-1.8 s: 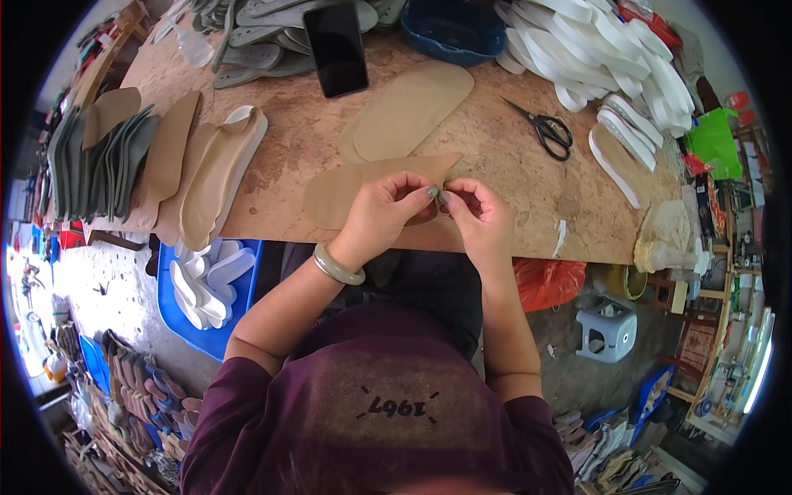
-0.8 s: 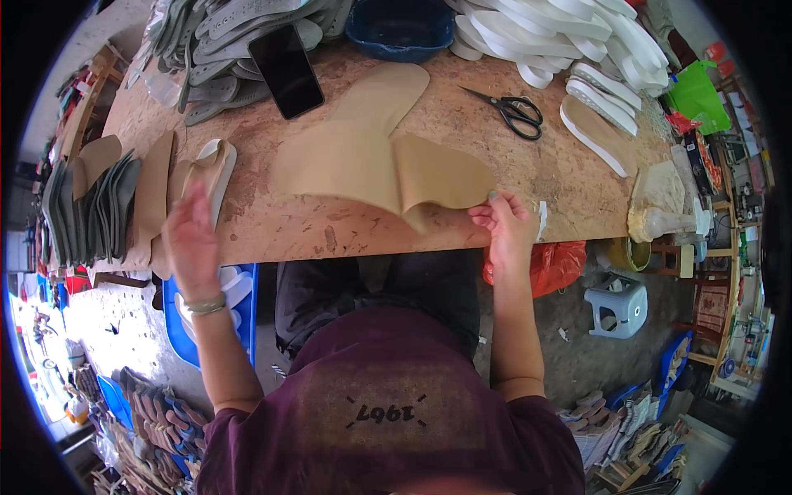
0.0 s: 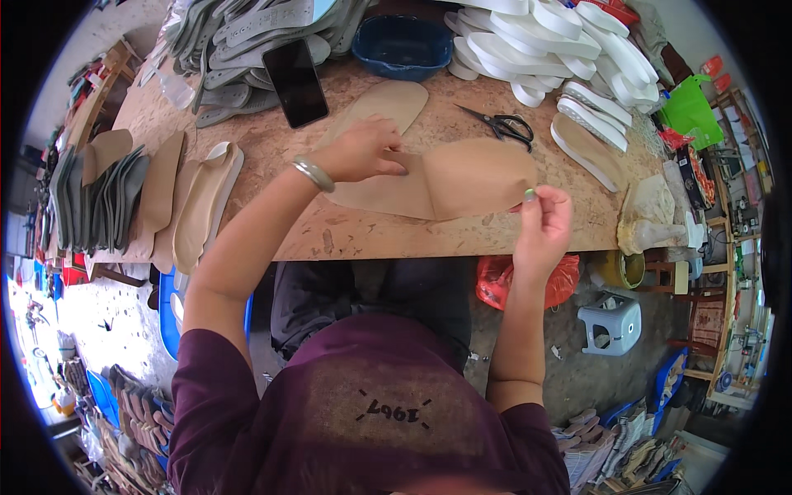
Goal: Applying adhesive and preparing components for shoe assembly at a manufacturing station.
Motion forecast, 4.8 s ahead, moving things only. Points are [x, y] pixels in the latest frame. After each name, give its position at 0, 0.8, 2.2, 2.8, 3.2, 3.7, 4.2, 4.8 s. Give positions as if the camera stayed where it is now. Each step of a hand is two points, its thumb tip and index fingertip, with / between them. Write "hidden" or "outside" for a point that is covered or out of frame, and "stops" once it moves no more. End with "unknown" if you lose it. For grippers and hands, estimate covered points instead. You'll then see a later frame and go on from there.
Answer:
tan fabric insole piece: [478, 177] [472, 205] [412, 203] [419, 204] [388, 202] stops
tan fabric insole piece: [371, 189] [342, 140] [385, 134] stops
white dimpled shoe sole: hidden hidden [608, 23] [631, 26] [647, 49] [551, 169] [460, 275] [439, 128]
left hand: [394, 170]/[394, 148] [351, 90]/[354, 75] [378, 252]/[368, 199] [365, 245]/[385, 219] [395, 279]/[396, 230] [473, 231]/[467, 182] [433, 292]/[439, 243] [348, 210]/[346, 197]
right hand: [530, 193]/[536, 188] [532, 243]/[529, 231] [577, 15]/[598, 9] [635, 40]/[638, 37] [648, 63]/[645, 49] [549, 248]/[525, 205] [535, 259]/[538, 225] [499, 188]/[487, 166]

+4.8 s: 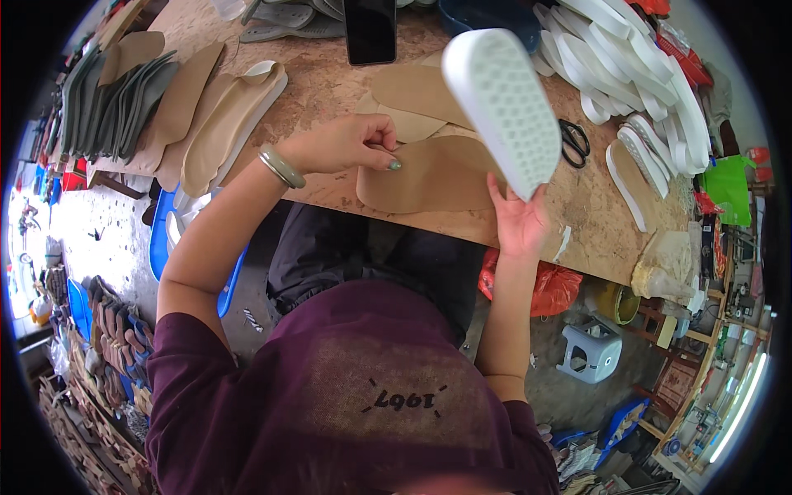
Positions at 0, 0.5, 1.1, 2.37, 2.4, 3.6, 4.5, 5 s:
tan fabric insole piece: [433, 174] [375, 195] [385, 226] [415, 232] [415, 232] [415, 232] [442, 227] [450, 176]
white dimpled shoe sole: [505, 111] [491, 194] [444, 199] [415, 197] [417, 198] [427, 194] [437, 181] [414, 149]
left hand: [391, 167]/[390, 152] [307, 165]/[309, 148] [310, 206]/[322, 191] [348, 199]/[353, 159] [365, 199]/[368, 147] [370, 213]/[406, 182] [377, 217]/[404, 170] [353, 205]/[367, 141]
right hand: [548, 191]/[541, 165] [547, 238]/[552, 210] [509, 219]/[511, 190] [497, 223]/[508, 196] [493, 223]/[504, 196] [481, 223]/[483, 209] [516, 219]/[501, 216] [513, 178]/[495, 191]

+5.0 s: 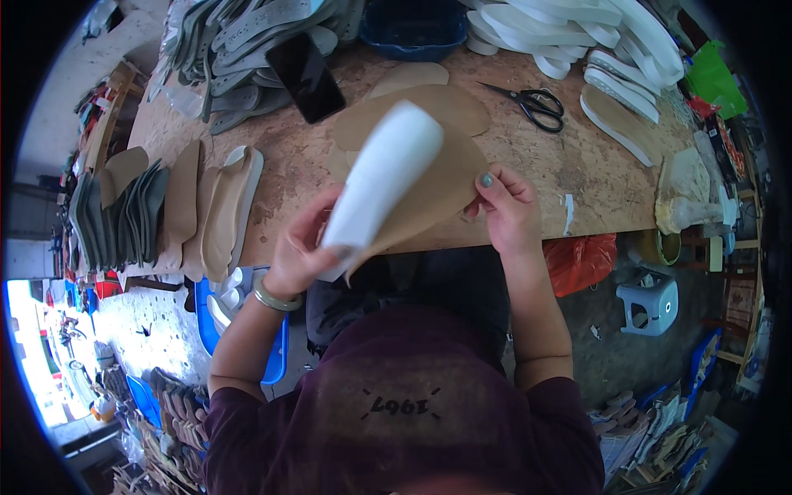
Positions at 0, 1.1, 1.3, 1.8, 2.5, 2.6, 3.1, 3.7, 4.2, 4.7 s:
tan fabric insole piece: [433, 192] [437, 257] [437, 257] [437, 257] [437, 257] [437, 257] [437, 257] [437, 257] [443, 227] [445, 202]
white dimpled shoe sole: [382, 183] [418, 262] [424, 261] [440, 215] [441, 217] [439, 216] [444, 205] [442, 204] [444, 197] hidden
left hand: [344, 253]/[341, 191] [394, 300]/[426, 258] [399, 298]/[424, 256] [364, 264]/[343, 250] [367, 267]/[343, 253] [369, 264]/[345, 240] [399, 243]/[422, 201] [395, 238]/[417, 200] [415, 204]/[425, 210] [404, 222]/[400, 181]
right hand: [479, 175]/[469, 194] [460, 303]/[449, 240] [462, 295]/[453, 244] [476, 251]/[477, 192] [474, 253]/[473, 195] [475, 252]/[473, 194] [491, 216]/[494, 174] [487, 213]/[491, 184] [572, 202]/[562, 182] [480, 252]/[498, 206]

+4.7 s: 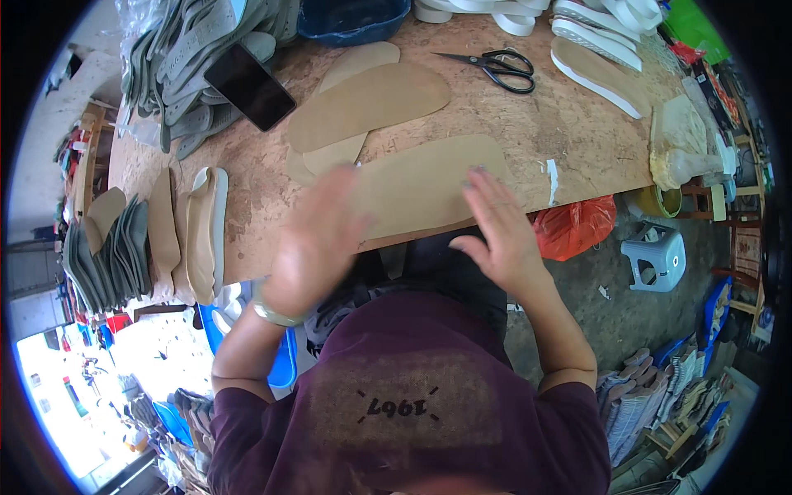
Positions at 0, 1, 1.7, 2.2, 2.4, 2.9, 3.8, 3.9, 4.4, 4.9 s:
left hand: [367, 220]/[355, 179] [352, 249]/[342, 211] [323, 204]/[325, 204] [325, 198]/[326, 193] [331, 201]/[323, 194] [322, 194]/[318, 199] [328, 207]/[320, 203] [330, 210]/[325, 207] [327, 206]/[315, 203] [315, 197]/[321, 201]
right hand: [457, 238]/[468, 187] [451, 234]/[474, 166] [366, 272]/[352, 212] [349, 274]/[333, 217] [358, 275]/[341, 218] [403, 243]/[405, 182] [363, 262]/[356, 212] [360, 261]/[355, 211] unknown

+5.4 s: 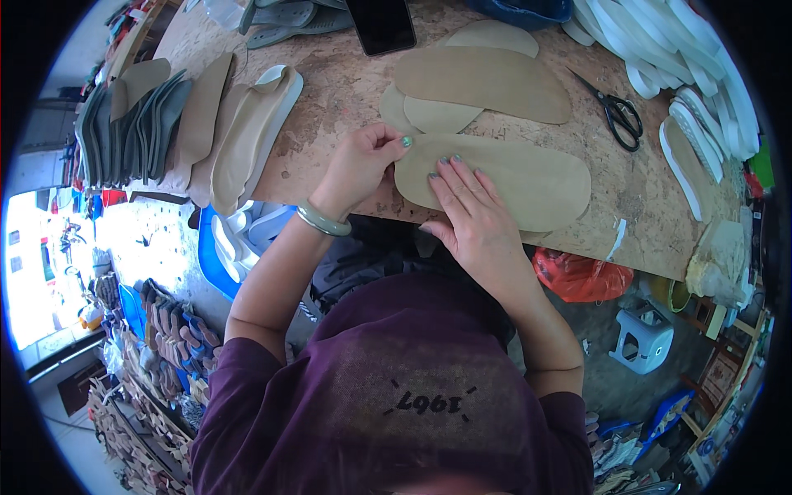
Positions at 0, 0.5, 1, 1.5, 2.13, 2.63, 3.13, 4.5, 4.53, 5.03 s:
black-handled scissors: [614, 113] [614, 113] [625, 112] [604, 187] [609, 161] [604, 158] [640, 186] [558, 197] [571, 186] [549, 216]
left hand: [404, 142]/[406, 147] [472, 234]/[488, 192] [466, 227]/[490, 196] [491, 255]/[513, 224] [486, 250]/[511, 222] [486, 251]/[511, 222] [481, 242]/[493, 218] [518, 248]/[546, 231] [518, 248]/[547, 231] [514, 242]/[540, 225]
right hand: [430, 227]/[437, 178] [632, 151]/[633, 129] [639, 130]/[637, 96] [613, 215]/[606, 159] [591, 160]/[599, 136] [588, 158]/[595, 139] [622, 172]/[634, 155] [558, 187]/[557, 171] [566, 184]/[567, 170] [553, 215]/[550, 201]

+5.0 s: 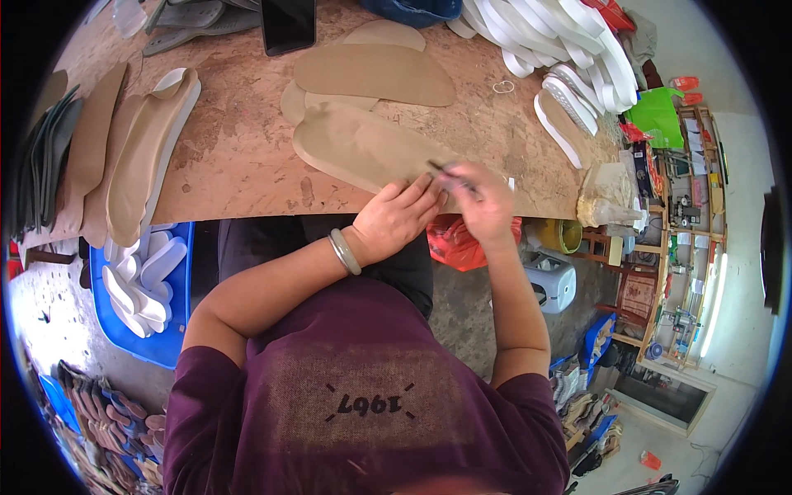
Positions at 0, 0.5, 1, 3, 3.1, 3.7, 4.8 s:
black-handled scissors: [455, 179] [482, 165] [486, 152] [483, 121] [486, 122] [412, 91] [402, 87]
tan fabric insole piece: [381, 153] [383, 153] [381, 154] [377, 156] [376, 155] [366, 150] [364, 153]
left hand: [417, 216]/[439, 195] [415, 216]/[436, 195] [415, 216]/[436, 189] [396, 215]/[414, 193] [394, 215]/[412, 194] [387, 209]/[405, 188] [394, 213]/[400, 194]
right hand: [453, 181]/[451, 169] [464, 164]/[471, 146] [468, 151]/[474, 134] [464, 116]/[467, 102] [477, 118]/[480, 104] [401, 93]/[404, 76] [384, 90]/[389, 69]

